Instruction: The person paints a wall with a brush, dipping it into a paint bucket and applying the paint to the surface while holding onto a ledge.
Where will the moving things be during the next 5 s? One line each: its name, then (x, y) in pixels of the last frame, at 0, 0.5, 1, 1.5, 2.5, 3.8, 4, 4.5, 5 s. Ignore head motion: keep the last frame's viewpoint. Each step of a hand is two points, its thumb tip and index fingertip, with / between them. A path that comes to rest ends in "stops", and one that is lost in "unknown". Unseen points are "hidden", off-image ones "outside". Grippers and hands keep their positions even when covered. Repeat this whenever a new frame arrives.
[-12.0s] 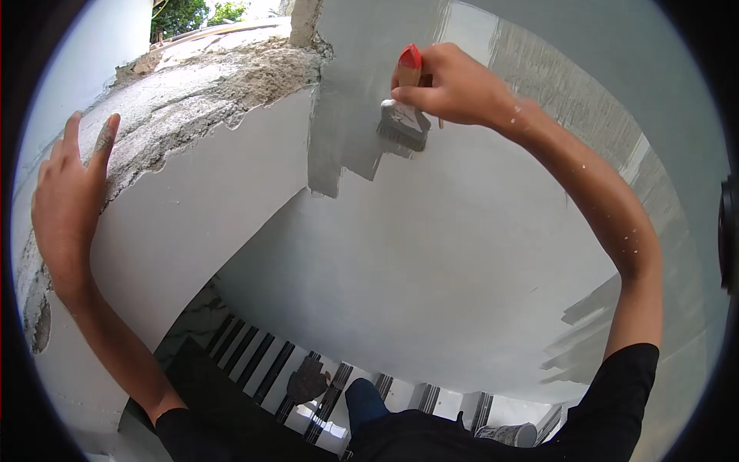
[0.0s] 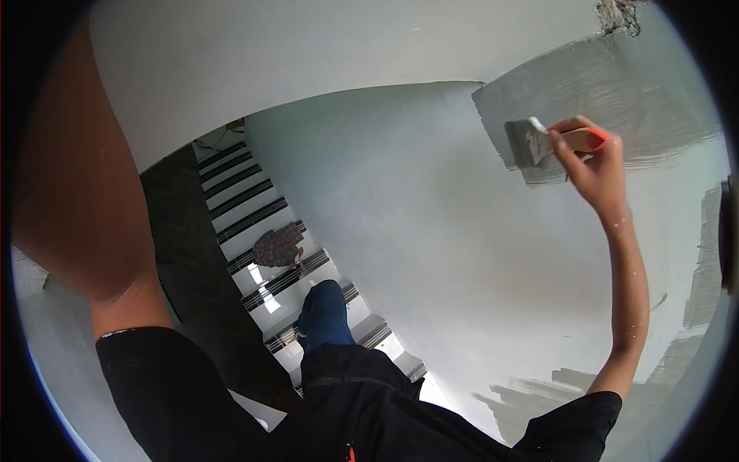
paintbrush with red-tipped wooden handle: (551, 142) (586, 164) (689, 170) (687, 199) hidden (644, 228) hidden (694, 189) hidden
right hand: (559, 135)/(559, 135) (593, 164)/(591, 161) (689, 166)/(686, 166) (689, 198)/(691, 207) unknown

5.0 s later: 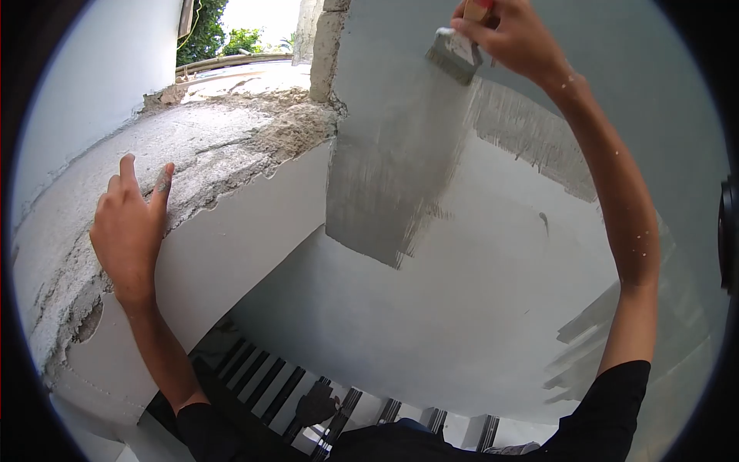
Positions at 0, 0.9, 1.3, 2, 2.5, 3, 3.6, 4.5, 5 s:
paintbrush with red-tipped wooden handle: (465, 37) (403, 106) (387, 90) (374, 190) (349, 204) (374, 149) (340, 216) (376, 79) (372, 249)
left hand: (166, 167)/(124, 161) (166, 169)/(127, 164) (167, 169)/(126, 163) (171, 170)/(128, 165) (170, 169)/(127, 161) (173, 175)/(132, 182) (163, 180)/(127, 182) (181, 173)/(139, 173) (165, 175)/(124, 181)
right hand: (460, 30)/(461, 30) (398, 96)/(413, 95) (380, 109)/(383, 104) (374, 183)/(380, 181) (348, 196)/(352, 192) (367, 149)/(374, 146) (339, 212)/(345, 210) (368, 70)/(374, 66) (374, 239)/(378, 238)

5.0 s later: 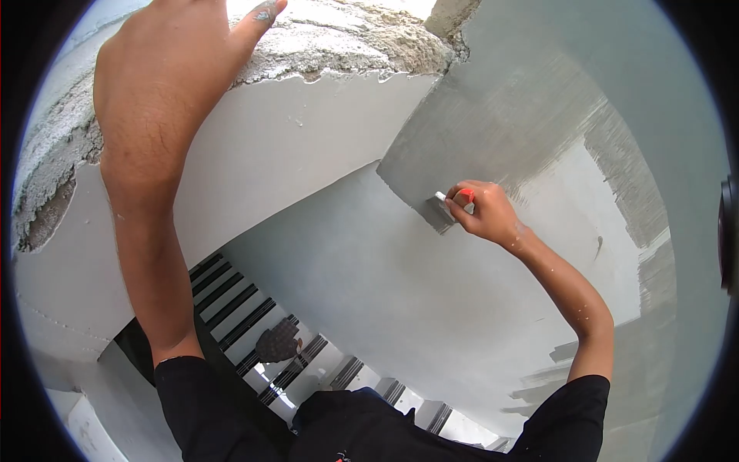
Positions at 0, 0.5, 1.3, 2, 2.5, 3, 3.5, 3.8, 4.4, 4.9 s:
paintbrush with red-tipped wooden handle: (448, 207) (477, 225) (492, 231) (464, 257) (502, 228) (479, 226) (459, 237) (467, 240) (488, 242) (485, 245)
left hand: (268, 7)/(190, 0) (219, 37)/(174, 13) (200, 41)/(180, 10) (278, 12)/outside (263, 13)/outside (203, 71)/(155, 38) (191, 98)/(146, 64) (188, 103)/(144, 69) (184, 105)/(141, 70) (188, 93)/(144, 53)
right hand: (455, 198)/(458, 198) (485, 219)/(487, 218) (487, 256)/(479, 233) (469, 261)/(469, 256) (498, 231)/(499, 222) (471, 231)/(472, 225) (459, 239)/(461, 238) (464, 240)/(465, 236) (478, 243)/(477, 240) (486, 247)/(483, 241)

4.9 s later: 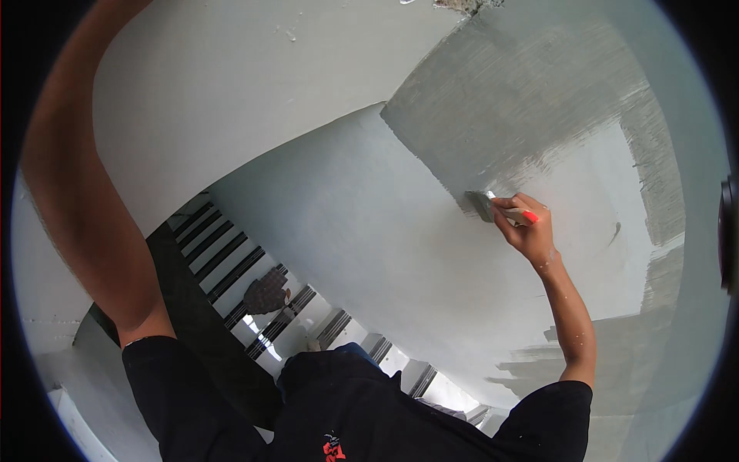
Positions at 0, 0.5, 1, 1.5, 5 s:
paintbrush with red-tipped wooden handle: (500, 209) (486, 219) (685, 128) (543, 232) (491, 441)
right hand: (500, 211)/(499, 205) (493, 226)/(480, 209) (676, 116)/(677, 102) (541, 230)/(543, 217) (493, 451)/(494, 444)

